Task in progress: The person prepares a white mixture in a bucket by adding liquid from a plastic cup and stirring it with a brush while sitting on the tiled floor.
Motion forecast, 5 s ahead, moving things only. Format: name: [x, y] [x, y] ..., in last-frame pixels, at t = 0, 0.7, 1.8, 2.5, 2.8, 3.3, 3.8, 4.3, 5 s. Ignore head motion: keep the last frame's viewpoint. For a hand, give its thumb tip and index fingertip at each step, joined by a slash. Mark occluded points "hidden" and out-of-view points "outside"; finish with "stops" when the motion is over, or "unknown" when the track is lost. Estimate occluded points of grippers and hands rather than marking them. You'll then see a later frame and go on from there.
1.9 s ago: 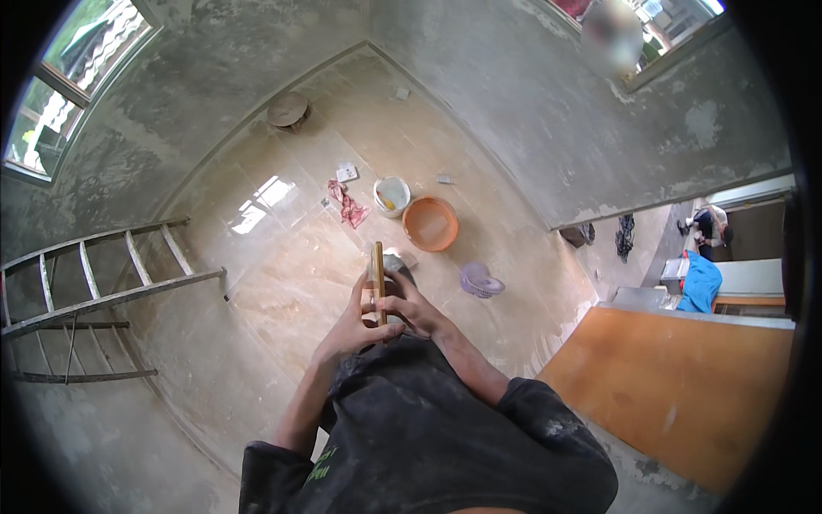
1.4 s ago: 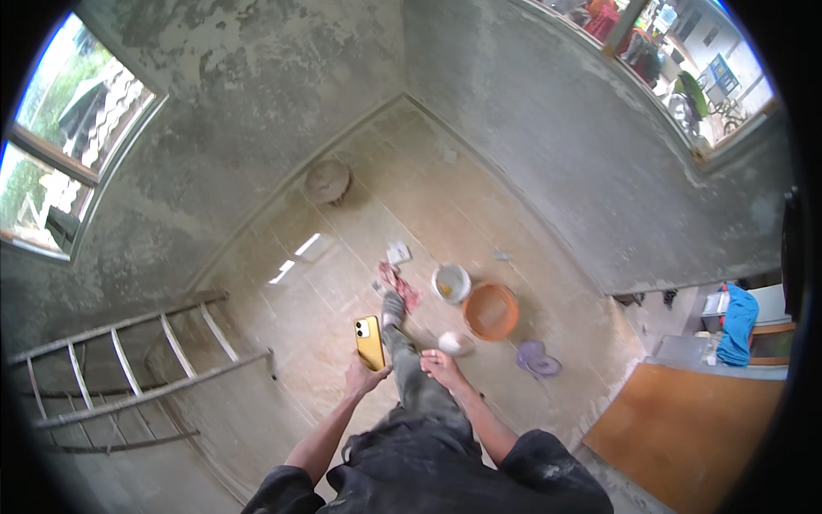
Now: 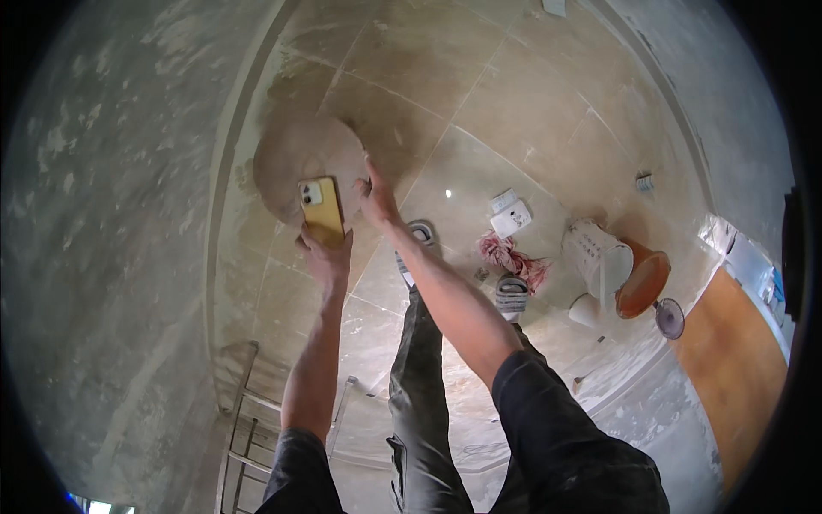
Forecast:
yellow smartphone: [321, 211] [343, 280] [397, 309] stops
white plastic bucket: [600, 258] [600, 258] [600, 258] [600, 258] [591, 274] [602, 286] [602, 303] [599, 331] [612, 328]
plastic bag of white powder: [584, 310] [584, 310] [584, 310] [584, 310] [584, 310] [589, 300] [583, 307] [569, 322] [570, 317]
left hand: [349, 234]/[301, 221] [358, 283]/[317, 274] [554, 249]/[538, 237] [548, 249]/[540, 220] [545, 247]/[542, 223] [559, 260]/[557, 245] [566, 274]/[564, 263] [568, 297]/[584, 284] [575, 298]/[588, 287]
right hand: [358, 180]/[366, 153] [474, 285]/[476, 278] [569, 318]/[570, 315] [587, 318]/[589, 318] [588, 313]/[592, 309] [574, 297]/[578, 295] [581, 304]/[582, 303] [571, 316]/[570, 314] [559, 314]/[562, 317]

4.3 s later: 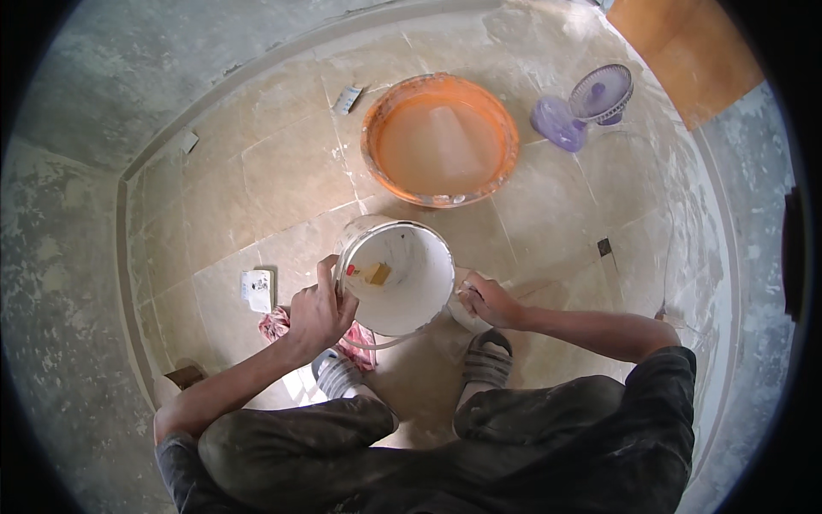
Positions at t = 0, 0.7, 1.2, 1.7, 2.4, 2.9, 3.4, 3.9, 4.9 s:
white plastic bucket: [393, 275] [411, 238] [397, 238] [393, 248] [398, 259] [388, 267] [426, 275] [431, 273] [456, 279]
plastic bag of white powder: [467, 303] [472, 294] [471, 292] [470, 295] [470, 300] [469, 303] [477, 363] [482, 359] [489, 355]
left hand: [346, 294]/[331, 259] [356, 284]/[341, 254] [345, 277]/[333, 247] [336, 277]/[320, 248] [357, 287]/[342, 254] [357, 290]/[343, 259] [377, 303]/[371, 271] [393, 320]/[386, 285] [396, 327]/[395, 289]
right hand: [462, 293]/[462, 293] [452, 311]/[459, 308] [454, 307]/[458, 300] [465, 305]/[472, 291] [459, 308]/[457, 297] [494, 300]/[482, 302] [486, 347]/[478, 349] [470, 344]/[466, 340] [466, 329]/[462, 340]

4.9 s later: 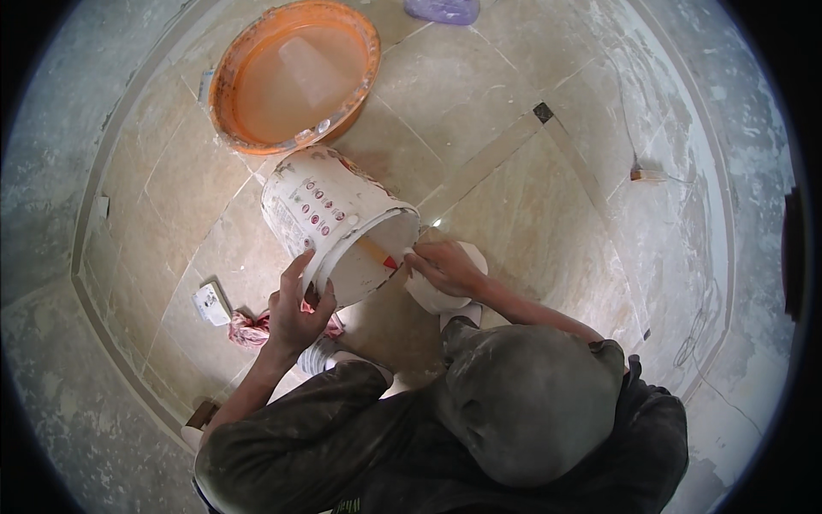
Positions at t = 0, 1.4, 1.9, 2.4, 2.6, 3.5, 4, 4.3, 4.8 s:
white plastic bucket: [338, 222] [329, 220] [329, 221] [326, 218] [325, 221] [331, 223] [286, 217] [300, 217] [305, 219]
yellow paintbrush with red tip: [375, 252] [347, 240] [347, 257] [326, 319] [296, 288] [297, 289] [284, 279] [307, 282] [313, 287]
plastic bag of white powder: [446, 279] [434, 270] [435, 271] [434, 269] [434, 269] [435, 274] [412, 267] stops
left hand: [329, 288]/[308, 250] [369, 283]/[376, 262] [354, 294]/[368, 274] [342, 299]/[332, 290] [319, 268]/[305, 273] [287, 272]/[289, 214] [268, 267]/[258, 217] [290, 270]/[278, 220] [298, 274]/[287, 222]
right hand: [411, 258]/[414, 269] [401, 262]/[396, 262] [398, 265]/[398, 268] [398, 259]/[400, 266] [394, 261]/[402, 268] [410, 275]/[412, 288] [378, 255]/[384, 270] [365, 251]/[372, 265] [358, 253]/[368, 262]

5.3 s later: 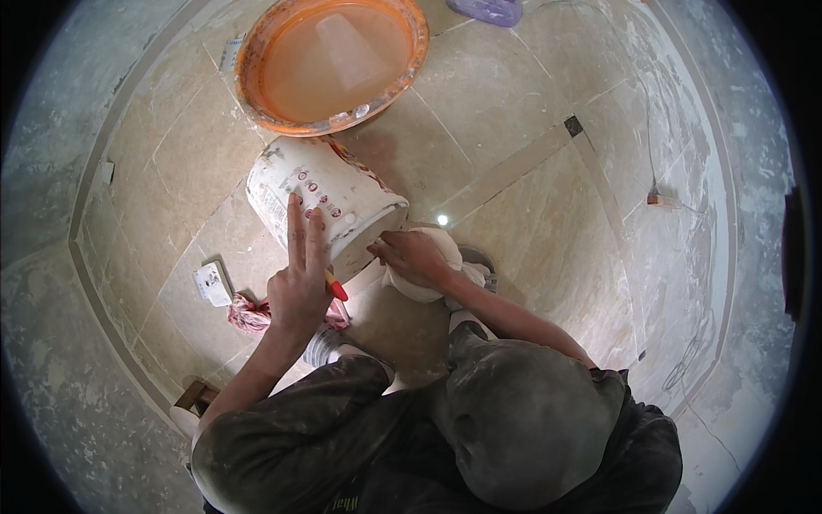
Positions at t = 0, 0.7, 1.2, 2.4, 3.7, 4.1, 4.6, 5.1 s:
yellow paintbrush with red tip: [333, 281] [335, 283] [339, 287] [338, 285] [336, 286] [338, 289] [343, 293] [348, 297]
left hand: [313, 263]/[311, 209] [317, 264]/[315, 211] [318, 263]/[321, 211] [321, 265]/[321, 215] [321, 263]/[320, 217] [318, 266]/[320, 218] [323, 274]/[329, 226] [323, 277]/[332, 228]
right hand: [373, 248]/[386, 253] [388, 273]/[397, 246] [393, 277]/[402, 239] [388, 273]/[393, 248] [381, 264]/[384, 253] [379, 258]/[386, 252] [374, 262]/[386, 257] [389, 292]/[392, 254]

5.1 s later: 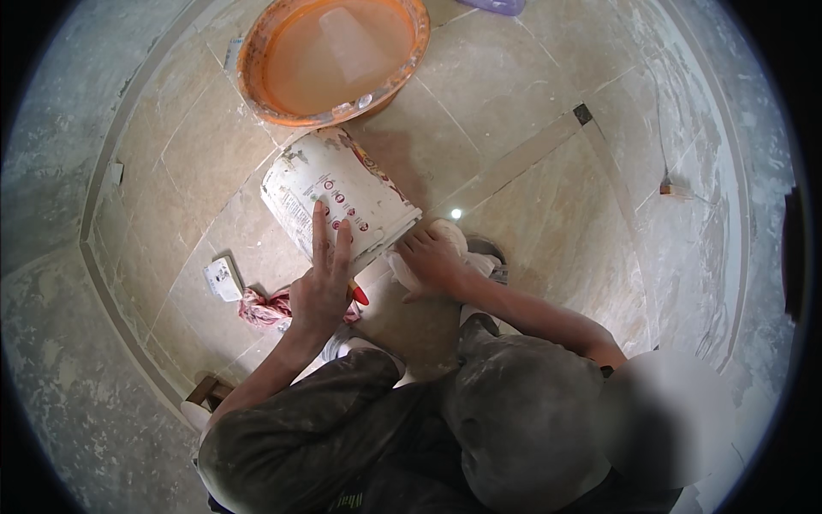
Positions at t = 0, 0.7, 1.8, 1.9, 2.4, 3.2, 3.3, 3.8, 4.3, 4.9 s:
yellow paintbrush with red tip: [356, 289] [353, 287] [320, 274] [319, 274] [323, 284] [323, 285] [322, 283] [315, 280] [314, 280] [307, 270]
plastic bag of white powder: [428, 253] [429, 250] [409, 257] [409, 257] [429, 274] [422, 271] [422, 271] [423, 269] [422, 270] [420, 263]
left hand: [332, 269]/[339, 220] [331, 269]/[337, 220] [316, 256]/[292, 209] [315, 256]/[291, 209] [321, 261]/[299, 216] [321, 260]/[298, 218] [321, 260]/[296, 218] [316, 261]/[292, 218] [315, 262]/[291, 218] [309, 260]/[277, 214]
right hand: [400, 285]/[402, 246] [413, 269]/[403, 251] [397, 265]/[388, 243] [396, 265]/[388, 244] [415, 277]/[409, 264] [415, 282]/[411, 264] [415, 282]/[407, 261] [415, 285]/[399, 252] [420, 284]/[399, 254] [418, 280]/[406, 251]

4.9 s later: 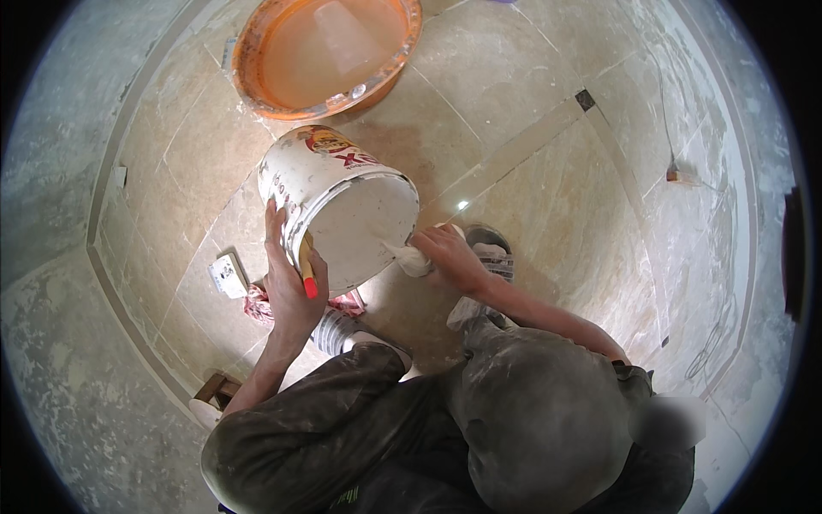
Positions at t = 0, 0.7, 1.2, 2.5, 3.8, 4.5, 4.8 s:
white plastic bucket: [339, 207] [337, 207] [337, 207] [336, 209] [326, 201] [323, 197] [319, 199]
yellow paintbrush with red tip: [306, 263] [304, 264] [304, 264] [296, 257] [282, 241] [278, 236] [275, 238]
plastic bag of white powder: [423, 254] [426, 248] [426, 247] [422, 247] [409, 259] [407, 258] [403, 260]
left hand: [308, 254]/[273, 208] [307, 254]/[274, 210] [306, 253]/[278, 212] [299, 251]/[270, 206] [285, 232]/[256, 192] [282, 227]/[256, 188] [282, 230]/[250, 191]
right hand: [421, 271]/[408, 243] [410, 265]/[412, 249] [404, 258]/[416, 251] [409, 265]/[397, 253] [400, 251]/[390, 241] [395, 249]/[383, 235] [394, 249]/[377, 219]

